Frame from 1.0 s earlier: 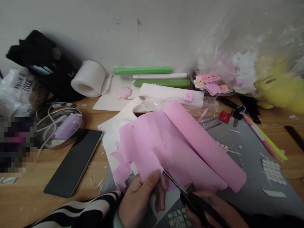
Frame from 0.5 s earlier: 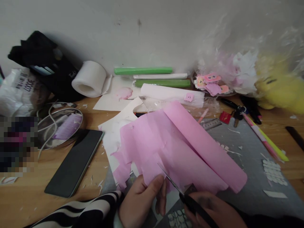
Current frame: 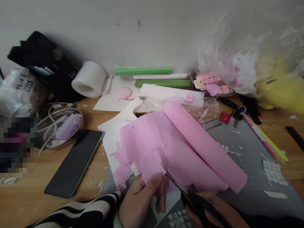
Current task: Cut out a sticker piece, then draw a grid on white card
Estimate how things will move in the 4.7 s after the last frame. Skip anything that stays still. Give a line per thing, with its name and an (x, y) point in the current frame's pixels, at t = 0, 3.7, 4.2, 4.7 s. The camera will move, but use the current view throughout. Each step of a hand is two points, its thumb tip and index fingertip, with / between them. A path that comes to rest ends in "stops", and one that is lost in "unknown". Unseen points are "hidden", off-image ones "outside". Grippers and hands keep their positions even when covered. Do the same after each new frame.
small pink paper piece: (152, 167) (155, 172) (152, 169) (155, 173)
left hand: (160, 171)/(163, 199) (166, 176)/(168, 201) (160, 173)/(167, 195) (165, 177)/(168, 201)

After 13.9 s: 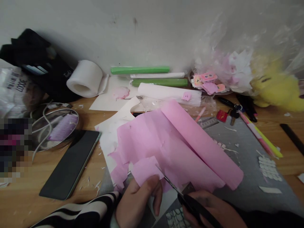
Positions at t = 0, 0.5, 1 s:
black-handled scissors: (184, 199) (187, 196) (189, 194)
left hand: (158, 171)/(155, 202) (159, 172)/(154, 202) (158, 169)/(162, 197)

